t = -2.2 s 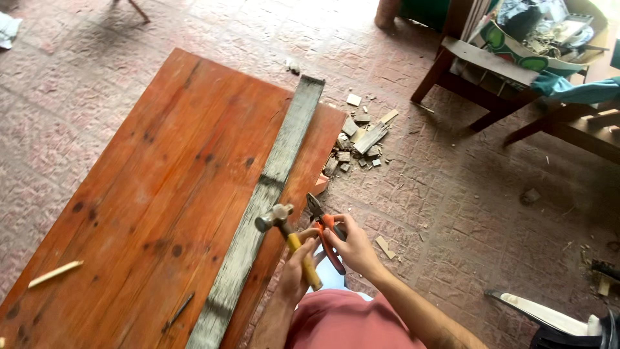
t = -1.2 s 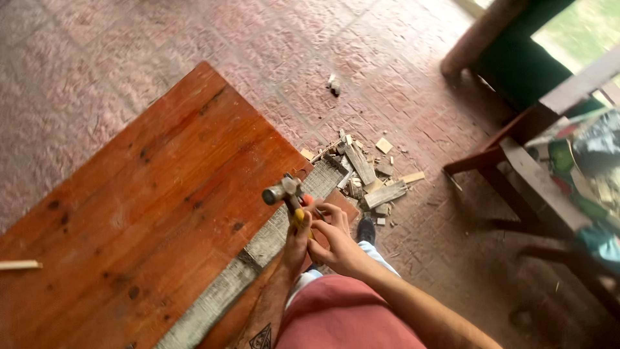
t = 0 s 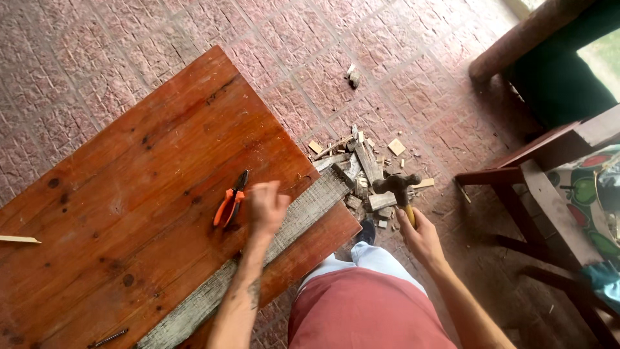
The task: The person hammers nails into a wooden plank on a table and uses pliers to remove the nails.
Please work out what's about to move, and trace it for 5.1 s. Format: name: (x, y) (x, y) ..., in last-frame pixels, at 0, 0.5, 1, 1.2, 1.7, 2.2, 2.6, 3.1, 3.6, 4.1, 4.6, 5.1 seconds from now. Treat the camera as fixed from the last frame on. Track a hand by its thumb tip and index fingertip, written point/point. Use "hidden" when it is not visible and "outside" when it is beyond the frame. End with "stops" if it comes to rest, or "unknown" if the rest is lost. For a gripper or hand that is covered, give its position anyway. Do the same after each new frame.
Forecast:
yellow-handled hammer: (403, 202) (393, 211) (368, 183) (371, 183) (366, 187) (367, 185) (377, 180) (378, 180) (373, 187) (361, 201) (351, 210) (368, 179)
left hand: (285, 193)/(282, 180) (343, 208)/(322, 177) (345, 206)/(324, 173) (345, 206)/(324, 172) (345, 206)/(324, 172) (345, 208)/(325, 174) (345, 207)/(325, 174) (344, 206)/(325, 173) (343, 206)/(324, 174) (345, 208)/(319, 175) (331, 210)/(322, 175) (347, 209)/(322, 173)
right hand: (400, 211)/(401, 226) (390, 224)/(395, 233) (368, 188)/(376, 198) (370, 191)/(375, 200) (361, 196)/(369, 201) (364, 193)/(371, 200) (378, 186)/(378, 199) (375, 188)/(381, 196) (365, 197)/(374, 201) (364, 208)/(365, 199) (355, 217)/(355, 205) (364, 185)/(375, 193)

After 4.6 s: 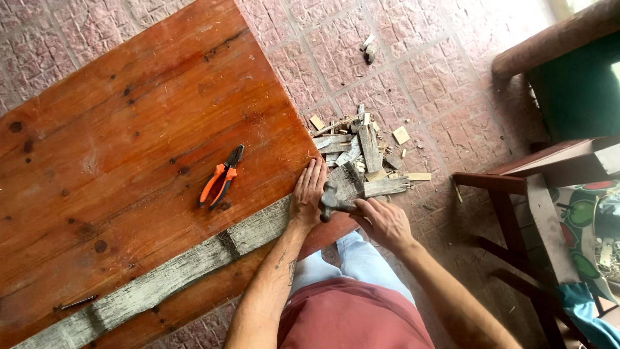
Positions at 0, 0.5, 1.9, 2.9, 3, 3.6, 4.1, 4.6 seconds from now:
yellow-handled hammer: (351, 208) (375, 178) (378, 196) (381, 208) (371, 197) (378, 206) (370, 192) (383, 196)
left hand: (328, 201)/(325, 164) (346, 204)/(325, 162) stops
right hand: (354, 216)/(356, 204) (370, 183)/(379, 194) (376, 204)/(379, 208) (373, 213)/(380, 216) (368, 202)/(376, 208) (374, 213)/(380, 217) (365, 200)/(367, 208) (382, 204)/(381, 213)

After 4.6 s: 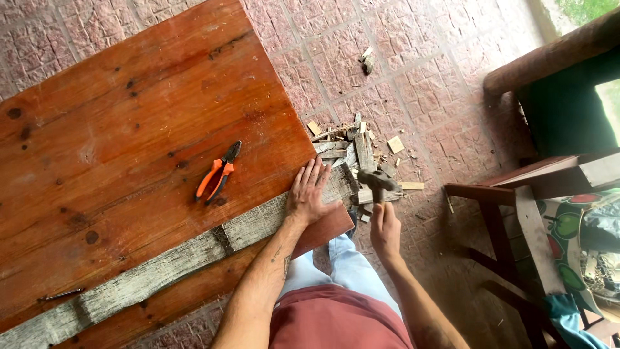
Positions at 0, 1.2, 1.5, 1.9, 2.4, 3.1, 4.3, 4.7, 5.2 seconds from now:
yellow-handled hammer: (378, 197) (381, 202) (378, 217) (408, 216) (427, 229) (382, 198) (271, 143) stops
orange-handled pliers: (221, 170) (221, 170) (221, 170) (221, 170) (221, 170) (221, 170) (222, 174) (327, 216) (376, 190)
long weathered gray-white plank: (171, 266) (171, 266) (171, 266) (159, 284) (162, 264) (133, 258) (160, 250) stops
left hand: (341, 202)/(329, 164) (341, 203)/(330, 164) (342, 203)/(329, 163) (344, 224)/(340, 194) (334, 189)/(333, 191) (269, 196)/(274, 188) (229, 173)/(221, 183) (345, 228)/(333, 215) (345, 209)/(335, 171)
right hand: (377, 204)/(375, 213) (378, 207)/(381, 212) (375, 226)/(382, 226) (406, 225)/(408, 225) (425, 236)/(424, 238) (376, 209)/(382, 206) (285, 220)/(282, 215) (327, 240)/(331, 231) (371, 199)/(388, 207)

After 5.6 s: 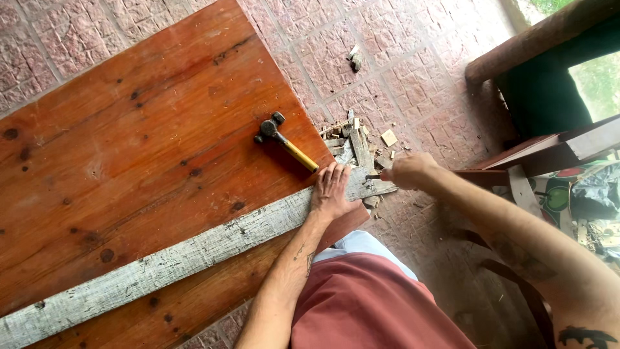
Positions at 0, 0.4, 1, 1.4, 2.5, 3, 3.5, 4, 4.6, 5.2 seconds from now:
orange-handled pliers: (386, 175) (384, 174) (381, 177) (383, 176) (411, 173) (413, 180) (389, 191) (387, 194) (490, 146) (423, 174)
right hand: (380, 175)/(402, 184) (373, 176)/(397, 180) (395, 188)/(397, 185) (397, 186)/(399, 184) (418, 182)/(415, 175) (412, 190)/(427, 193) (388, 200)/(402, 202) (388, 209)/(398, 204) (483, 158)/(498, 163) (419, 189)/(430, 185)

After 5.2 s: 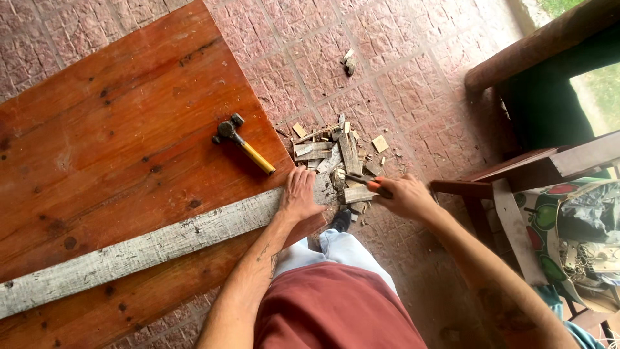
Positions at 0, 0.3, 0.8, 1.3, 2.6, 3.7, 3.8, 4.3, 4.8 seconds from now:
orange-handled pliers: (374, 185) (383, 176) (375, 206) (383, 253) (402, 230) (413, 240) (418, 233) (489, 218) (411, 225)
long weathered gray-white plank: (150, 249) (142, 250) (122, 221) (122, 240) (105, 265) (111, 261) (112, 259) (129, 252) (138, 247)
left hand: (325, 208)/(315, 175) (327, 219)/(317, 182) (289, 164)/(312, 181) (280, 187)/(302, 242) (300, 216)/(303, 227) (304, 216)/(311, 224) (305, 214)/(294, 224) (311, 244)/(323, 225) (319, 193)/(324, 186)
right hand: (368, 200)/(382, 197) (373, 197)/(390, 199) (371, 225)/(386, 228) (370, 268)/(390, 271) (437, 223)/(438, 233) (443, 258)/(459, 247) (465, 260)/(456, 247) (481, 256)/(498, 241) (407, 244)/(417, 240)

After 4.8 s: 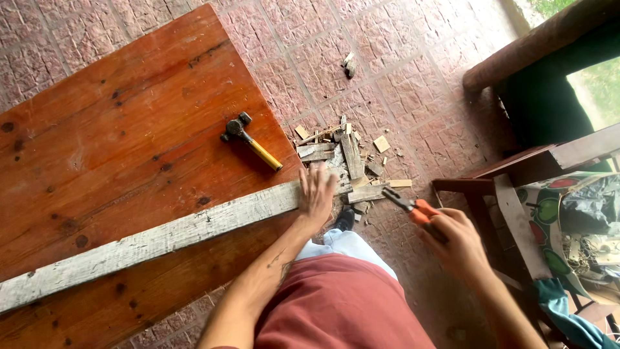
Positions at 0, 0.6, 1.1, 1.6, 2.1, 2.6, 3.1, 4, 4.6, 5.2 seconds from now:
orange-handled pliers: (419, 212) (378, 198) (359, 178) (355, 173) (363, 180) (358, 190) (361, 188) (365, 188) (365, 185) (489, 212)
long weathered gray-white plank: (150, 243) (166, 253) stops
left hand: (327, 187)/(332, 179) (346, 203)/(326, 168) (342, 201)/(329, 166) (343, 201)/(328, 166) (342, 198)/(328, 165) (340, 200)/(330, 167) (342, 198)/(331, 164) (340, 198)/(332, 163) (340, 202)/(332, 165) (347, 204)/(332, 168)
right hand: (416, 231)/(426, 227) (376, 212)/(390, 211) (354, 183)/(367, 187) (348, 177)/(365, 180) (366, 201)/(379, 195) (362, 203)/(373, 201) (367, 194)/(376, 194) (372, 196)/(377, 197) (367, 198)/(377, 197) (491, 226)/(497, 212)

